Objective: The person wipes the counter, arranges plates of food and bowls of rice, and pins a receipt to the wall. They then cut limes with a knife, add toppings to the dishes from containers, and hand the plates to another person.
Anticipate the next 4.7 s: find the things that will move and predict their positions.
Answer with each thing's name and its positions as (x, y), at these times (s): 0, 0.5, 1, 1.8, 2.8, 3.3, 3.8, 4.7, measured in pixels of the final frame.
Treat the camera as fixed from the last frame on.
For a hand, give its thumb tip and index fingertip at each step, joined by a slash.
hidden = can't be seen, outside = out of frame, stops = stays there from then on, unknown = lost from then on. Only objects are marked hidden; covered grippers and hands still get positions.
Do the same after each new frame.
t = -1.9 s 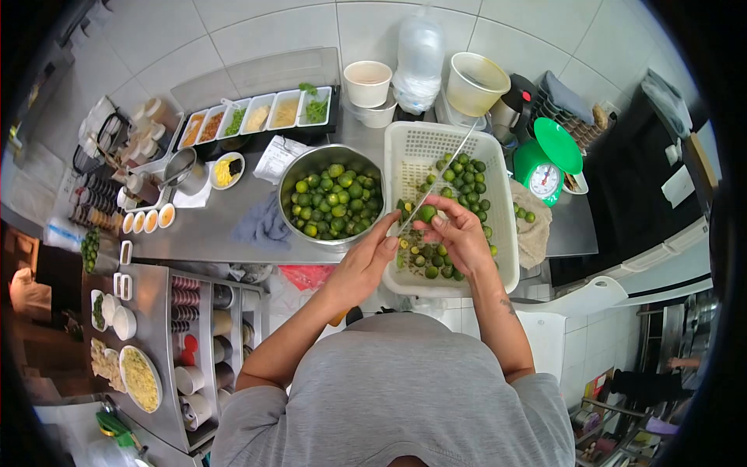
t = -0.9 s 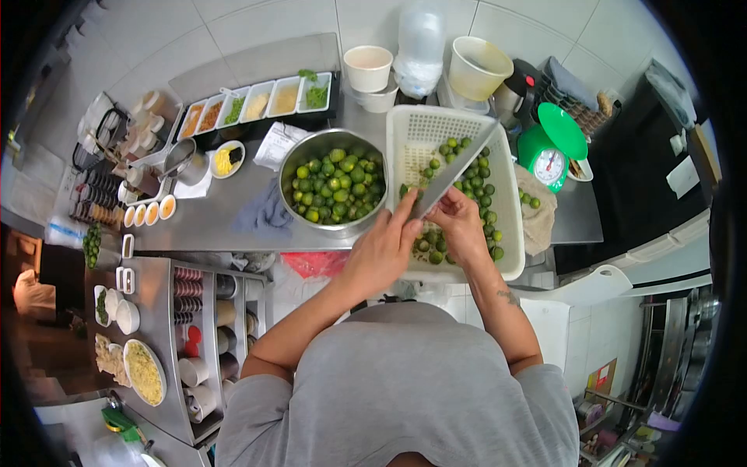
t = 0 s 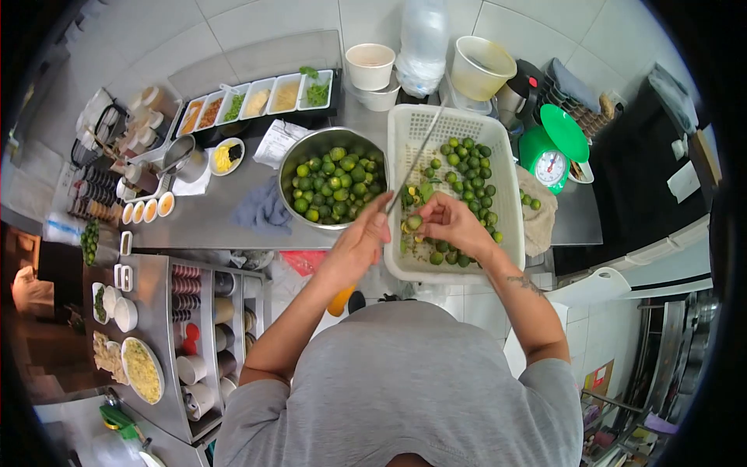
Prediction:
long knife with orange handle: (397, 194) (426, 201) (422, 197) (367, 180) (431, 200) (374, 185) (390, 196) (431, 203)
small green lime: (413, 222) (429, 205) hidden hidden hidden hidden hidden hidden
left hand: (383, 214)/(389, 197) (407, 237)/(403, 197) (402, 232)/(394, 203) (356, 195)/(359, 184) (416, 226)/(405, 196) (367, 199)/(354, 195) (378, 211)/(386, 202) (419, 229)/(407, 200)
right hand: (423, 229)/(422, 218) (427, 209)/(427, 191) (408, 218)/(408, 202) (436, 205)/(430, 200) (431, 198)/(436, 189) (441, 219)/(430, 205) (445, 202)/(432, 186) (437, 197)/(441, 191)

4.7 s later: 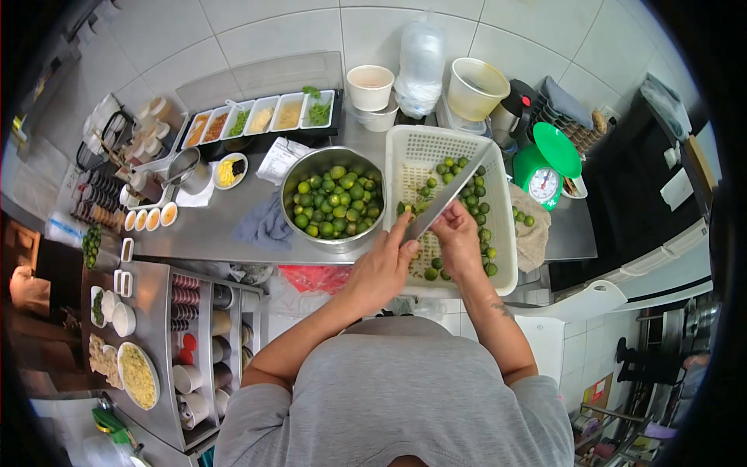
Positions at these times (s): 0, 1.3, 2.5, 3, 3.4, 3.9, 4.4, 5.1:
long knife with orange handle: (425, 219) (362, 206) (421, 217) (388, 204) (321, 204) (381, 201) (416, 208) (423, 211)
small green lime: hidden (435, 182) hidden (387, 217) hidden hidden hidden hidden
small green lime: hidden hidden hidden hidden hidden (427, 187) (428, 205) (393, 207)
left hand: (414, 243)/(403, 216) (355, 213)/(359, 202) (407, 244)/(401, 218) (377, 223)/(371, 216) (317, 199)/(318, 204) (369, 214)/(374, 201) (407, 221)/(408, 204) (406, 241)/(400, 213)
right hand: (431, 214)/(435, 208) (445, 190)/(439, 173) (433, 205)/(438, 200) (382, 226)/(388, 214) (452, 184)/(444, 173) (438, 188)/(427, 176) (434, 207)/(425, 195) (432, 204)/(435, 193)

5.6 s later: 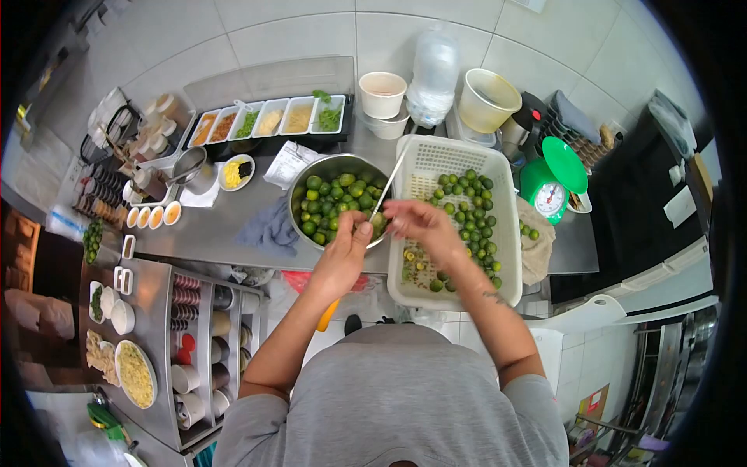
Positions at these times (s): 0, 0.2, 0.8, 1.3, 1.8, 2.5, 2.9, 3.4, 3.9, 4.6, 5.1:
long knife with orange handle: (373, 216) (348, 199) (387, 192) (414, 202) (436, 221) (371, 206) (335, 195) (401, 186) (420, 201) (429, 215) (425, 214)
small green lime: hidden hidden (423, 185) (424, 201) (403, 208) (371, 218) hidden hidden hidden hidden hidden
small green lime: hidden hidden hidden hidden hidden hidden hidden (431, 189) (436, 207) (442, 219) hidden
left hand: (368, 226)/(359, 225) (340, 209)/(338, 213) (371, 202)/(380, 194) (400, 208)/(411, 200) (422, 236)/(417, 216) (357, 220)/(355, 215) (323, 204)/(321, 195) (382, 194)/(394, 184) (413, 201)/(425, 204) (417, 220)/(430, 206) (405, 235)/(405, 207)
right hand: (395, 222)/(390, 209) (442, 181)/(440, 169) (435, 185)/(423, 176) (432, 203)/(428, 192) (459, 206)/(455, 195) (391, 226)/(385, 213) (446, 196)/(438, 186) (432, 195)/(433, 175) (439, 211)/(438, 197) (447, 220)/(440, 209) (450, 199)/(447, 193)

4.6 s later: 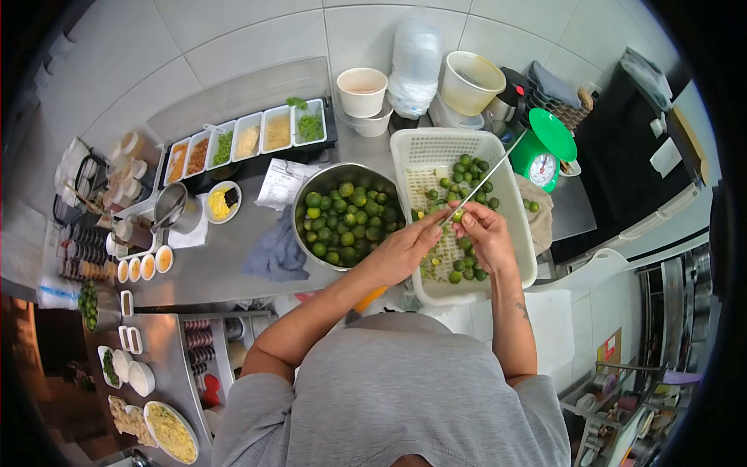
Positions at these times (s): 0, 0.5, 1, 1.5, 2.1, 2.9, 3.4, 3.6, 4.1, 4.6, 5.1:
long knife with orange handle: (449, 217) (445, 216) (358, 202) (342, 199) (391, 203) (373, 214) (333, 201) (355, 211) (421, 221) (400, 219) (341, 220)
small green lime: hidden hidden hidden hidden hidden hidden (451, 196) (444, 187) (427, 204) (403, 226) hidden
left hand: (441, 227)/(446, 206) (429, 242)/(421, 212) (346, 223)/(345, 218) (334, 219)/(329, 203) (378, 228)/(380, 207) (371, 235)/(362, 210) (330, 219)/(328, 214) (348, 224)/(346, 212) (406, 247)/(393, 222) (390, 239)/(381, 218) (335, 237)/(331, 217)
right hand: (463, 217)/(453, 206) (462, 195)/(457, 189) (377, 210)/(373, 197) (444, 181)/(441, 171) (440, 184)/(429, 177) (381, 217)/(372, 207) (454, 202)/(449, 187) (447, 195)/(442, 181) (433, 206)/(431, 191) (399, 234)/(402, 221) (464, 158)/(467, 150)

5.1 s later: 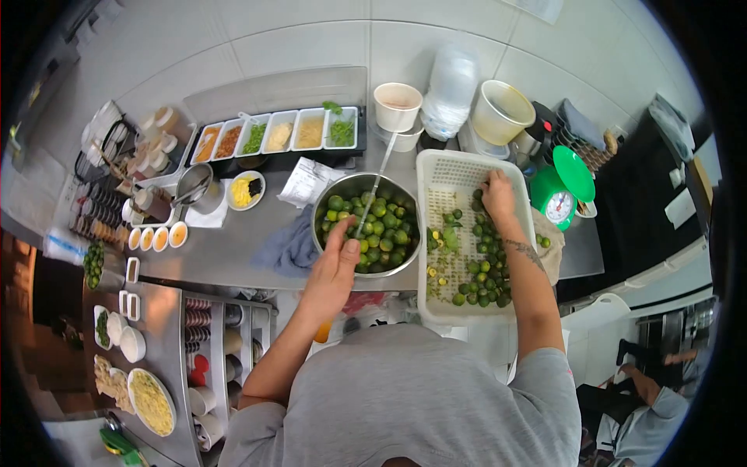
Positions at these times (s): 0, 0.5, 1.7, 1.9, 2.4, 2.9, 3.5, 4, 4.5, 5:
long knife with orange handle: (361, 224) (404, 222) (476, 237) (474, 242) (457, 286) (459, 261) stops
small green lime: hidden (466, 188) hidden hidden (418, 197) hidden hidden hidden hidden hidden
blue-grey cloth: (287, 246) (287, 246) (287, 246) (287, 246) (287, 246) (267, 258) (272, 248) (248, 268) (221, 292) (221, 292)
white bowl of clam soup on a saucer: hidden hidden hidden outside outside outside outside outside outside (148, 464)
white plate of pale dumplings: (123, 390) (123, 390) (123, 390) (123, 390) (123, 390) (123, 390) (123, 390) (123, 390) (124, 389) (122, 375)
left hand: (352, 241)/(350, 221) (394, 240)/(396, 217) (471, 248)/(459, 234) (483, 244)/(466, 238) (469, 282)/(459, 253) (289, 310)/(291, 315) outside outside outside outside
right hand: (485, 186)/(489, 178) (473, 190)/(467, 184) (472, 240)/(481, 232) (477, 246)/(482, 239) (419, 213)/(423, 188) (295, 266)/(269, 258) (262, 239)/(252, 228) (122, 353)/(120, 354) (120, 368)/(120, 364) (120, 355)/(121, 353)

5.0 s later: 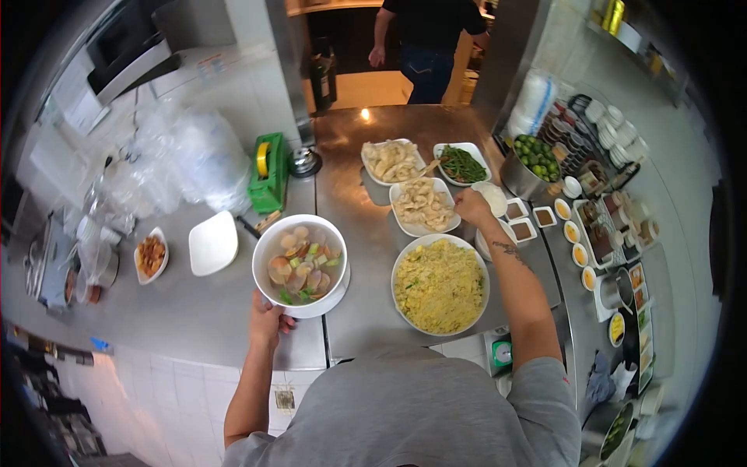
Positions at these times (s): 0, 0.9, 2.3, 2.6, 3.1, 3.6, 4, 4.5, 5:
white bowl of clam soup on a saucer: (301, 263) (352, 179) (355, 166) stops
white dish of fried pieces: (151, 256) (151, 256) (152, 253) (152, 253) (254, 247) (351, 248) stops
left hand: (283, 305)/(269, 287) (324, 214)/(313, 199) (150, 260)/(155, 262) (146, 261)/(149, 262) (221, 268)/(225, 259) (314, 245)/(314, 241) (576, 261)/(587, 263) (651, 357)/(651, 357) (651, 353)/(651, 353)
right hand: (459, 208)/(456, 205) (495, 244)/(495, 231) (486, 293)/(479, 288) (491, 292)/(483, 286) (512, 267)/(514, 256) (553, 308)/(562, 292) (600, 360)/(609, 349) (592, 384)/(603, 377) (595, 384)/(604, 378)

